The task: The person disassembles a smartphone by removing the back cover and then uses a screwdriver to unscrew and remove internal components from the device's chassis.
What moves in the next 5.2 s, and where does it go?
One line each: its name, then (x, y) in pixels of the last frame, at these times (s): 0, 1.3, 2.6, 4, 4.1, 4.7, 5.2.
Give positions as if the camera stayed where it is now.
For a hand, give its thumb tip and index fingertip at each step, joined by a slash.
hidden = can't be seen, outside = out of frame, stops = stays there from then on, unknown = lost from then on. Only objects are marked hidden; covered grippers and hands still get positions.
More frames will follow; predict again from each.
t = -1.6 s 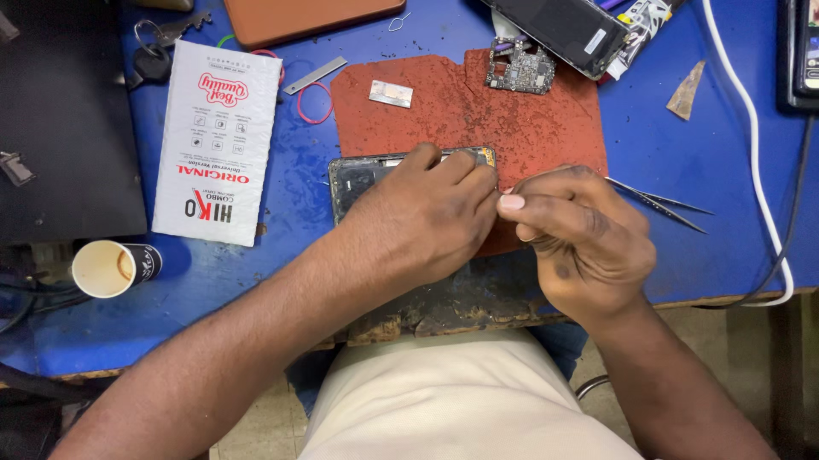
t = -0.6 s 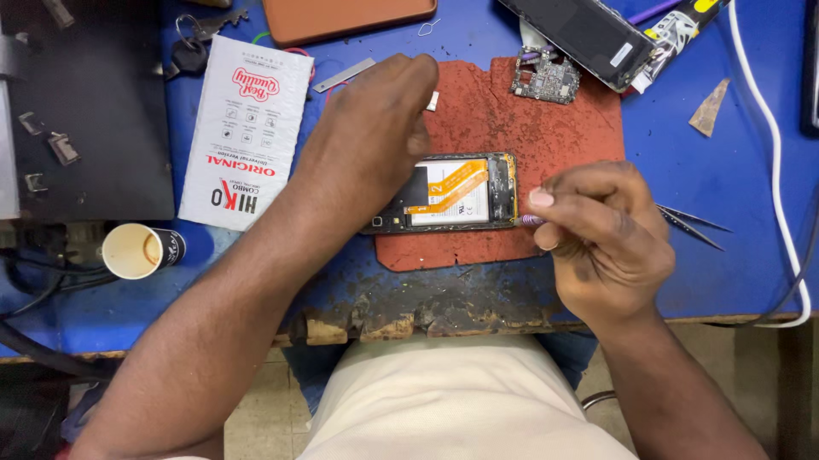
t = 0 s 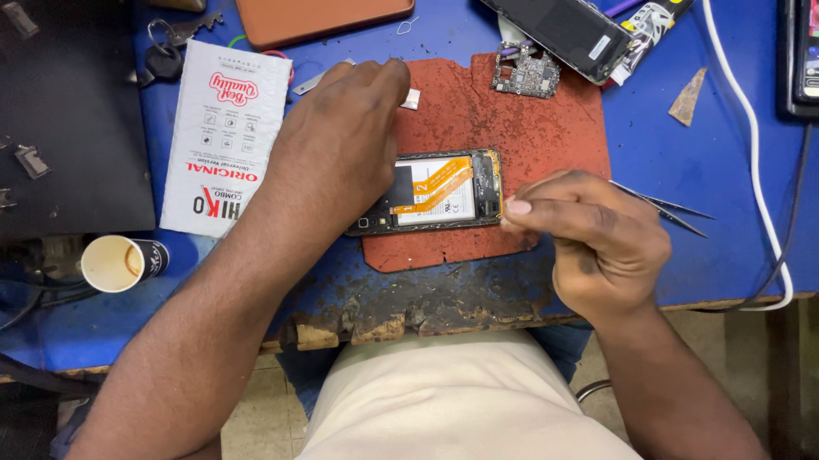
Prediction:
opened black smartphone chassis: (418, 193) (417, 190) (413, 194) (420, 196) (422, 195) (418, 205) (417, 210)
purple precision screwdriver: (525, 220) (522, 214) (600, 194) (535, 181) (522, 192) stops
left hand: (377, 125)/(391, 101) (466, 222)/(478, 206) (499, 210)/(496, 189) (399, 118)/(407, 97) (460, 207)/(465, 132) (463, 244)/(482, 157) (466, 215)/(478, 179)
right hand: (539, 212)/(519, 197) (525, 204)/(532, 180) (586, 196)/(642, 171) (543, 178)/(527, 160) (532, 183)/(519, 165) (531, 187)/(519, 165) (524, 191)/(519, 164)

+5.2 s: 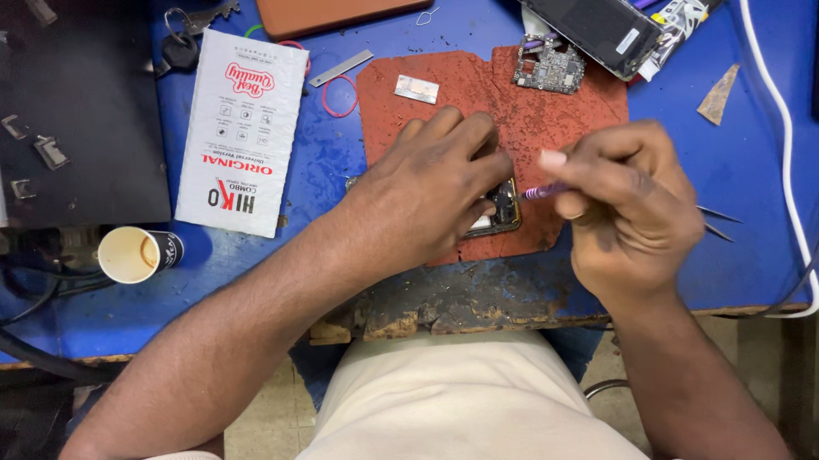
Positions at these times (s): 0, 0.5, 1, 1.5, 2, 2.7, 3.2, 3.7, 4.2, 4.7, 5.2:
purple precision screwdriver: (553, 190) (539, 192) (551, 188) (559, 186) (573, 194) (529, 197) (522, 196) (521, 199) (524, 196) (531, 193) (534, 199)
left hand: (488, 211)/(502, 175) (483, 197)/(499, 181) (482, 198)/(503, 178) (484, 197)/(504, 176) (492, 208)/(512, 182) (412, 118)/(428, 100) (409, 118)/(412, 112) (456, 168)/(474, 145) (466, 198)/(483, 184) (464, 200)/(484, 187) (472, 199)/(490, 183)
right hand: (550, 187)/(549, 158) (554, 172)/(548, 154) (557, 178)/(556, 152) (561, 184)/(564, 153) (565, 187)/(602, 157) (528, 191)/(534, 173) (546, 176)/(533, 164) (538, 192)/(523, 179) (538, 185)/(524, 176) (529, 186)/(528, 157) (539, 188)/(536, 160)

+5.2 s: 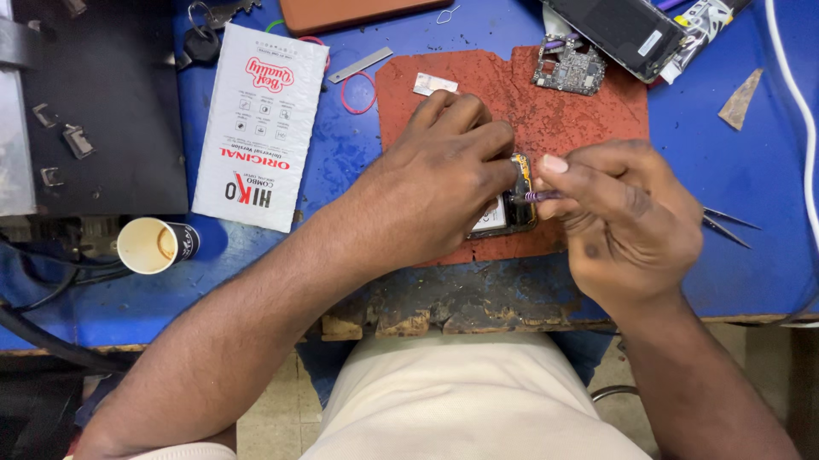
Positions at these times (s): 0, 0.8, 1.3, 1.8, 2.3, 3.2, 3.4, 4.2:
purple precision screwdriver: (549, 195) (567, 174) (529, 182) (543, 170) (542, 173) (552, 178) (574, 173) (576, 173)
left hand: (486, 196)/(505, 180) (425, 118)/(438, 106) (445, 126)/(460, 116) (485, 189)/(497, 173) (480, 186)/(499, 175) (481, 189)/(497, 175) (481, 185)/(500, 170) (423, 127)/(433, 105)
right hand: (553, 186)/(553, 156) (557, 162)/(587, 133) (545, 176)/(532, 167) (548, 157)/(545, 136) (544, 152)/(540, 140) (549, 174)/(549, 135) (568, 159)/(587, 124) (561, 158)/(585, 123)

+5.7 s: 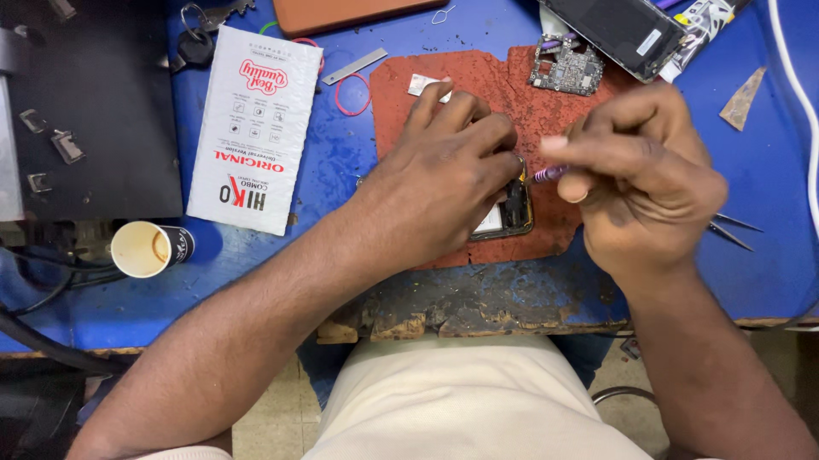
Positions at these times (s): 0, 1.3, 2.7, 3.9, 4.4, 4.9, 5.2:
purple precision screwdriver: (554, 172) (571, 173) (649, 154) (595, 148) (576, 147) (555, 158) (549, 132)
left hand: (489, 192)/(508, 171) (494, 194)/(514, 170) (532, 171)/(523, 159) (436, 112)/(426, 93) (418, 119)/(440, 85) (457, 129)/(480, 105) (495, 195)/(507, 153)
right hand: (555, 168)/(554, 142) (579, 158)/(575, 131) (636, 155)/(702, 117) (586, 139)/(625, 108) (570, 125)/(590, 105) (565, 143)/(551, 130) (552, 119)/(527, 103)

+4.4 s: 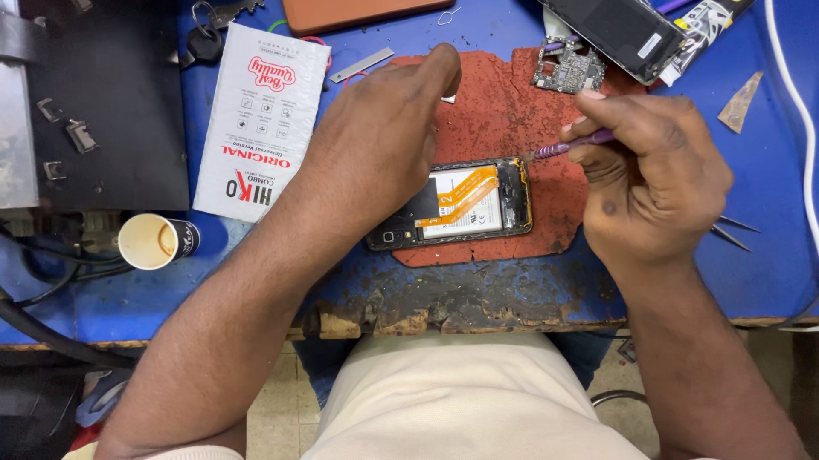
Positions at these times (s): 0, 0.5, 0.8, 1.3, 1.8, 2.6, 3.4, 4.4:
purple precision screwdriver: (573, 144) (554, 155) (547, 130) (546, 132) (548, 135) (551, 139) (611, 107) (565, 149)
left hand: (418, 118)/(439, 84) (456, 128)/(479, 104) (493, 194)/(506, 151) (488, 201)/(498, 157) (483, 204)/(499, 156) (486, 206)/(497, 157) (503, 183)/(498, 159) (504, 151)/(502, 149)
right hand: (568, 123)/(588, 103) (562, 141)/(549, 127) (550, 118)/(525, 101) (550, 130)/(540, 94) (552, 129)/(536, 93) (546, 133)/(535, 101) (604, 91)/(652, 53) (518, 136)/(543, 91)

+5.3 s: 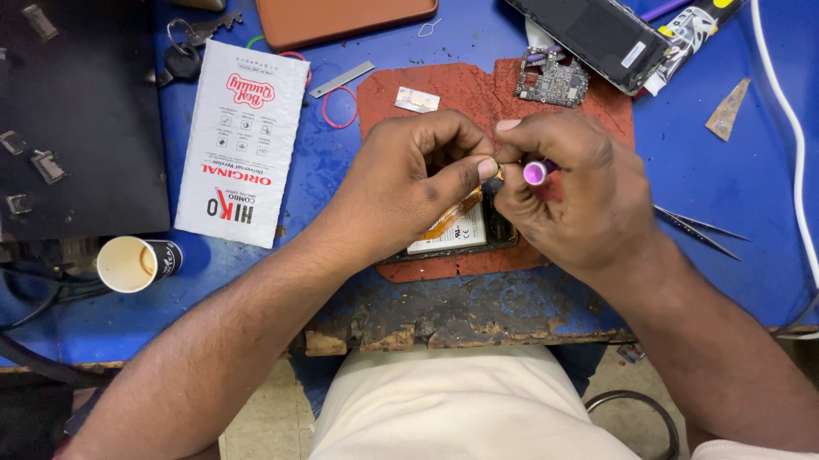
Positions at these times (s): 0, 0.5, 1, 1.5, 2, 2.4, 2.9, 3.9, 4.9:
opened black smartphone chassis: (435, 220) (435, 220) (435, 220) (441, 219) (455, 216) (510, 186) (509, 188) (508, 185) (503, 186)
purple precision screwdriver: (535, 172) (591, 125) (589, 112) (575, 124) (600, 115) (682, 92) (553, 169) (491, 212) (480, 198)
left hand: (492, 164)/(487, 167) (443, 122)/(438, 118) (416, 124)/(420, 116) (395, 250)/(393, 161) (406, 273)/(416, 181) (474, 243)/(465, 158) (436, 235)/(450, 157) (415, 211)/(454, 143) (452, 197)/(468, 178)
right hand: (488, 159)/(519, 126) (576, 125)/(573, 94) (569, 114)/(578, 97) (554, 134)/(552, 103) (575, 112)/(572, 91) (677, 68)/(648, 65) (550, 172)/(582, 139) (494, 231)/(481, 220) (501, 198)/(483, 193)

